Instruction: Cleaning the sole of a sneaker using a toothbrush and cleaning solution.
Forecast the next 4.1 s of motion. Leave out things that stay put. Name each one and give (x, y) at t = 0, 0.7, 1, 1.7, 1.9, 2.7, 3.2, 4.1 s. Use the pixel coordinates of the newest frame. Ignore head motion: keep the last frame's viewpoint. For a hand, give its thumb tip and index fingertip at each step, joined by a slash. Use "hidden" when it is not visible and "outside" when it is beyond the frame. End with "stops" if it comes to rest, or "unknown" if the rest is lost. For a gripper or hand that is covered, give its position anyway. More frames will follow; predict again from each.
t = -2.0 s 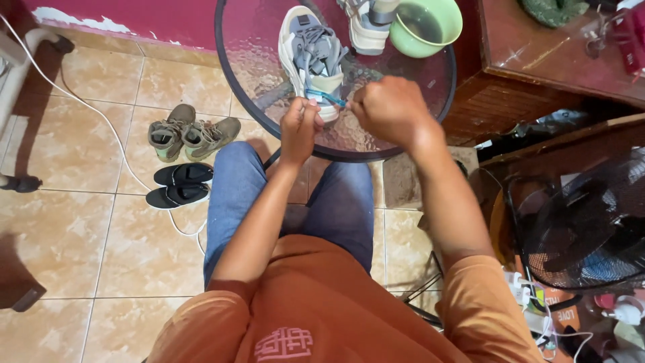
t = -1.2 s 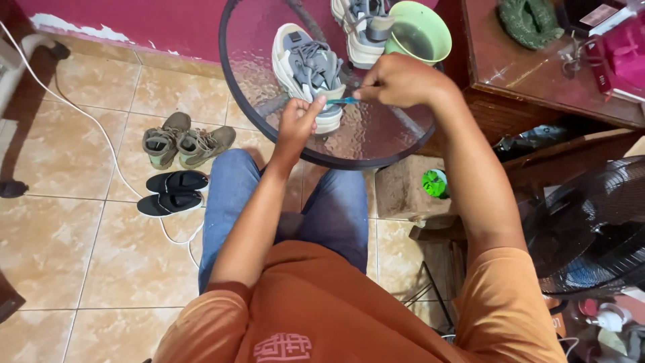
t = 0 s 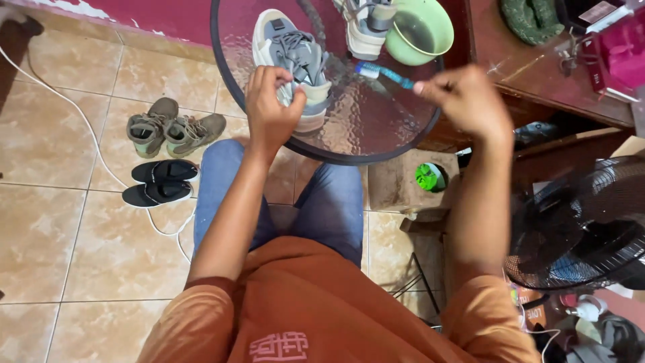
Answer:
blue toothbrush: (395, 78) (356, 91) (356, 98) (323, 117) (322, 112) (331, 108) (333, 118) (337, 110)
left hand: (296, 90)/(289, 81) (301, 79)/(299, 89) (301, 81)/(298, 90) (309, 89)/(301, 89) (307, 89)/(299, 89) (310, 91)/(304, 87) (310, 64)/(306, 69) (296, 103)/(303, 83)
right hand: (415, 89)/(417, 88) (370, 109)/(368, 109) (366, 122)/(361, 124) (328, 147)/(328, 128) (323, 140)/(323, 121) (333, 134)/(337, 116) (334, 146)/(333, 134) (343, 140)/(343, 125)

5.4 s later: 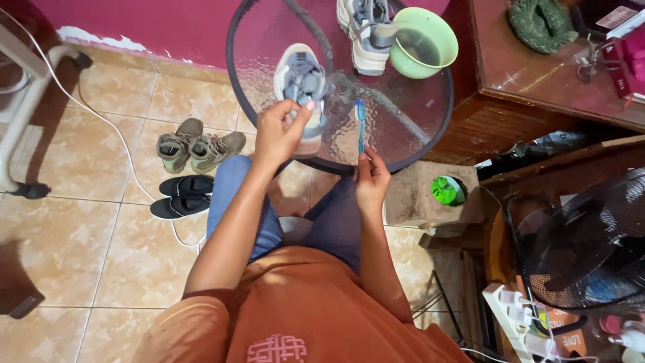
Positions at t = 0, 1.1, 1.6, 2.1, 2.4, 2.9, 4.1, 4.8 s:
gray and white sneaker: (301, 97) (312, 102) (310, 104) (307, 103) (306, 104) (306, 104) (312, 96) (327, 99)
blue toothbrush: (361, 131) (358, 133) (329, 131) (325, 133) (326, 137) (327, 137) (332, 142) (366, 137)
left hand: (313, 108)/(303, 119) (314, 57)/(316, 65) (298, 82)/(305, 81) (318, 70)/(293, 52) (290, 102)/(277, 81) (295, 96)/(290, 80) (321, 115)/(286, 89) (315, 147)/(312, 106)
right hand: (363, 155)/(363, 147) (362, 157)/(360, 151) (335, 160)/(340, 144) (340, 162)/(338, 143) (337, 164)/(335, 148) (340, 167)/(337, 150) (340, 166)/(340, 148) (377, 163)/(378, 153)

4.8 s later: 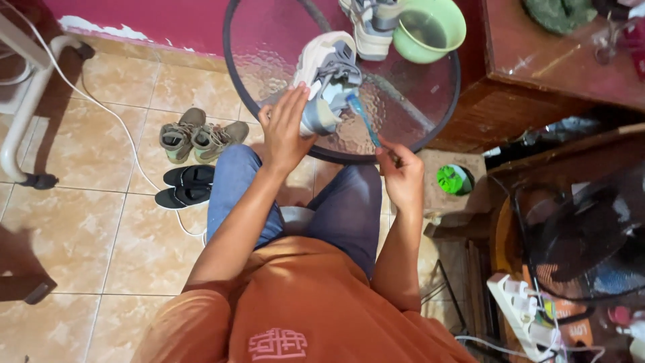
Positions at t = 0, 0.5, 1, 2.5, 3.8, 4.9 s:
gray and white sneaker: (324, 83) (339, 87) (343, 88) (335, 80) (341, 79) (331, 76)
blue toothbrush: (366, 122) (359, 135) (364, 138) (354, 126) (356, 128) (357, 121)
left hand: (314, 133)/(308, 90) (315, 128)/(325, 102) (310, 131)/(332, 106) (312, 126)/(314, 88) (314, 120)/(326, 90) (308, 117)/(307, 73)
right hand: (377, 149)/(378, 139) (377, 144)/(367, 138) (372, 144)/(371, 146) (368, 138)/(362, 131) (375, 137)/(368, 143) (371, 132)/(369, 138)

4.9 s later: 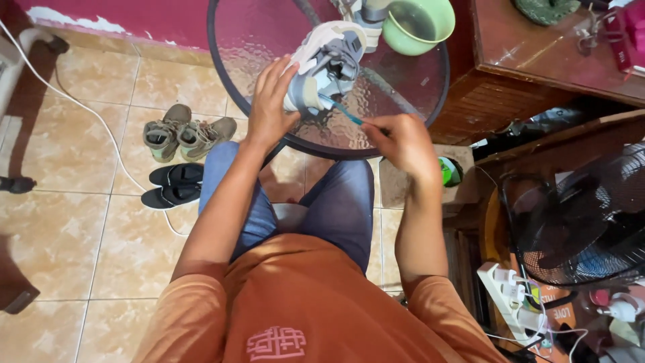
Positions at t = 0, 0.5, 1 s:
gray and white sneaker: (322, 69) (320, 69) (310, 63)
blue toothbrush: (350, 115) (344, 109) (358, 87)
left hand: (299, 111)/(297, 66) (293, 109)/(293, 65) (303, 95)/(271, 56)
right hand: (364, 126)/(362, 131) (358, 123)/(355, 113) (368, 115)/(365, 101)

